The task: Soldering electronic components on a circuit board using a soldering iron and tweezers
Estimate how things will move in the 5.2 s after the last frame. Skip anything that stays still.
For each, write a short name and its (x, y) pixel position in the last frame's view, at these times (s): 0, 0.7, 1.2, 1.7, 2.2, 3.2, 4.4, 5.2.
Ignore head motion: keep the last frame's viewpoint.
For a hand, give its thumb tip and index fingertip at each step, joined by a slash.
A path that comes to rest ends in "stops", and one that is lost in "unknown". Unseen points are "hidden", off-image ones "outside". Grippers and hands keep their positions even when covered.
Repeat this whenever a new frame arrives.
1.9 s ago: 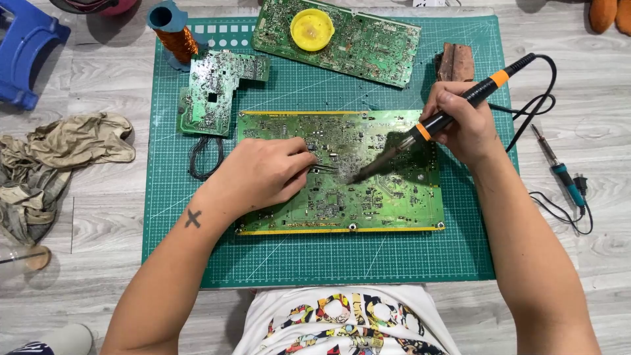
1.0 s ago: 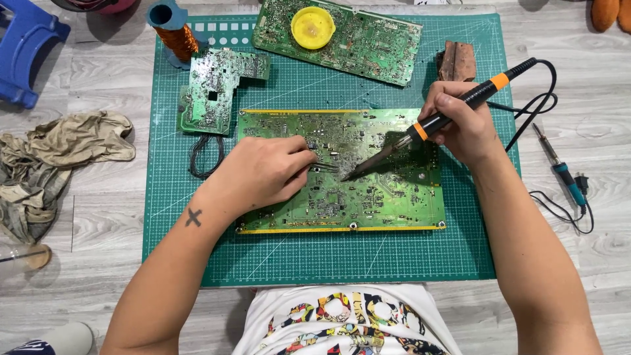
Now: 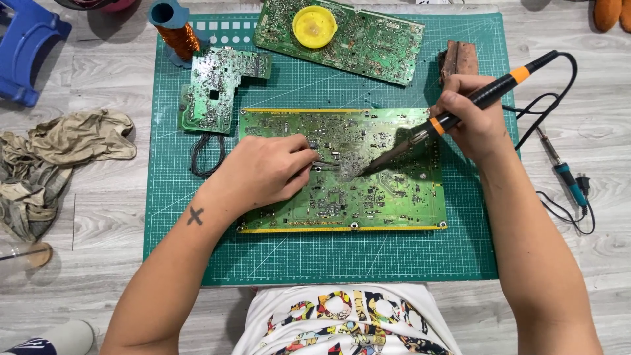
left hand: (306, 164)/(300, 166) (310, 164)/(304, 165) (310, 166)/(306, 165) (308, 162)/(306, 164) (306, 160)/(306, 159) (310, 158)/(308, 161) (300, 156)/(299, 160) (297, 155)/(297, 157)

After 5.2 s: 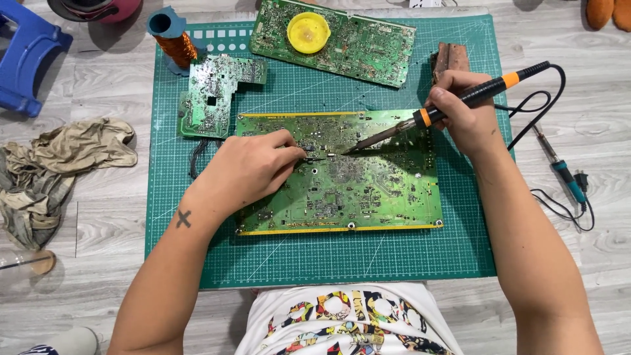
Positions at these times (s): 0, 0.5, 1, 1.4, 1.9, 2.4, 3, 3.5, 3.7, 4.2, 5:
black and orange soldering iron: (446, 108) (445, 108) (445, 108) (446, 107) (447, 108) (446, 108) (445, 108) (445, 108) (454, 104) (461, 100) (450, 107)
metal tweezers: (304, 159) (310, 161) (309, 159) (313, 159) (303, 160) (309, 162) (305, 163) (310, 163) (312, 142) (320, 143) (319, 148)
left hand: (292, 157)/(292, 159) (296, 161)/(299, 164) (295, 162)/(300, 164) (298, 165)/(306, 162) (289, 164)/(290, 165) (295, 167)/(299, 165) (293, 166)/(289, 165) (298, 170)/(298, 165) (295, 148)/(308, 134) (308, 149)/(311, 145) (304, 152)/(312, 149)
right hand: (430, 91)/(430, 107) (431, 90)/(433, 108) (428, 89)/(432, 107) (431, 90)/(432, 109) (430, 91)/(432, 108) (430, 91)/(432, 109) (431, 90)/(429, 108) (431, 92)/(429, 107) (441, 84)/(436, 100) (446, 82)/(446, 99) (434, 90)/(431, 103)

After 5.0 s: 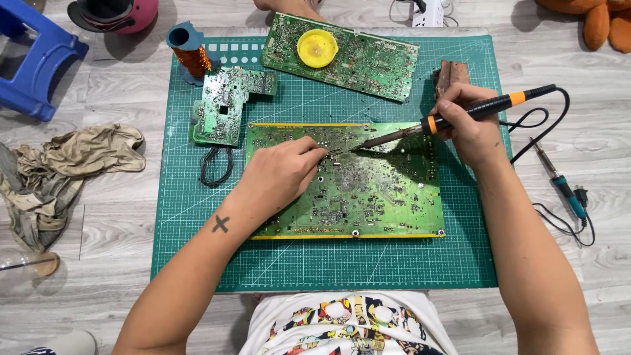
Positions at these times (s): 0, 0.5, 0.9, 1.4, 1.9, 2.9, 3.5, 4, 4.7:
black and orange soldering iron: (454, 118) (447, 118) (447, 119) (448, 117) (447, 120) (445, 173) (445, 188) (452, 138) (409, 211)
right hand: (439, 102)/(436, 114) (434, 104)/(429, 115) (435, 102)/(429, 114) (439, 102)/(430, 112) (434, 105)/(427, 115) (416, 152)/(420, 163) (409, 162)/(417, 176) (439, 116)/(437, 132) (383, 199)/(395, 198)

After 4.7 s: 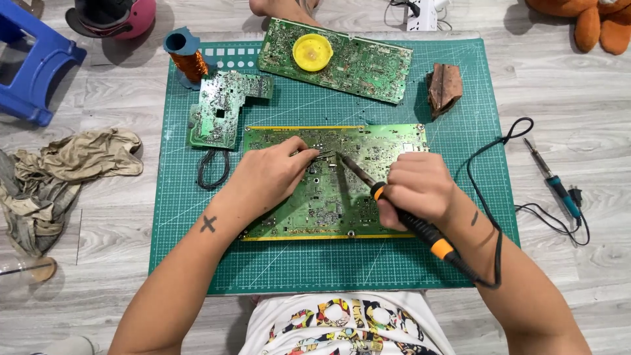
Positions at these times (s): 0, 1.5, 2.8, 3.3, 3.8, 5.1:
black and orange soldering iron: (402, 212) (438, 127) (442, 121) (436, 123) (438, 123) (429, 129)
metal tweezers: (318, 156) (306, 150) (314, 159) (314, 162) (304, 162) (304, 162)
left hand: (304, 160)/(312, 153) (294, 155)/(301, 150) (301, 160)/(305, 158) (306, 160)/(301, 159) (138, 202)/(102, 191) (186, 210)/(177, 213)
right hand: (377, 200)/(389, 199) (426, 107)/(424, 122) (426, 105)/(427, 120) (421, 106)/(423, 122) (428, 110)/(428, 118) (425, 113)/(426, 125)

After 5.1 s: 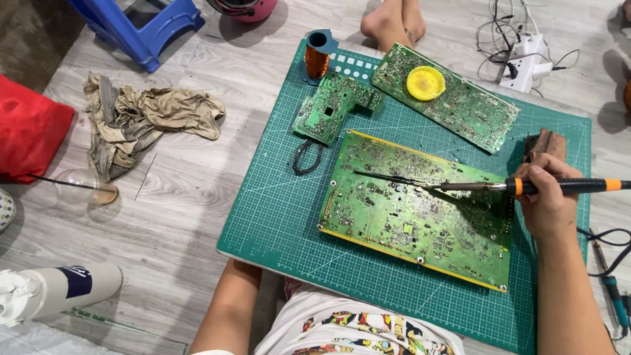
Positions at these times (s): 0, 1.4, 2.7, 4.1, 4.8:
black and orange soldering iron: (534, 186) (532, 188) (539, 189) (557, 192) (549, 193)
black smartphone: hidden (196, 163) (246, 156) hidden hidden
left hand: (248, 185)/(238, 185) (196, 176)/(162, 138) (240, 162)/(236, 149) (360, 186)/(358, 163) (445, 246)/(440, 262)

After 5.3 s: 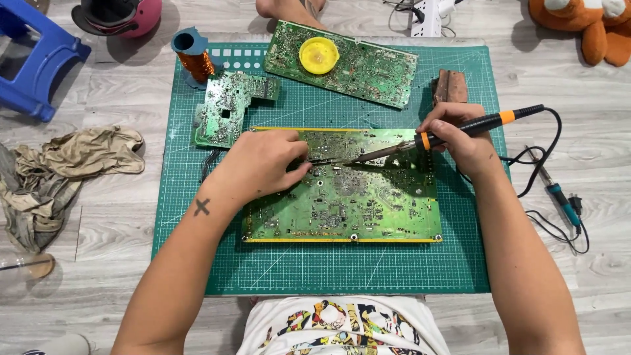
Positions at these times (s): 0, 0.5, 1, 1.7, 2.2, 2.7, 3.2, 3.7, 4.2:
metal tweezers: (313, 162) (319, 147) (316, 154) (318, 161) stops
left hand: (304, 164)/(295, 158) (311, 146)/(312, 139) (313, 150)/(305, 146) (309, 159)/(306, 156) stops

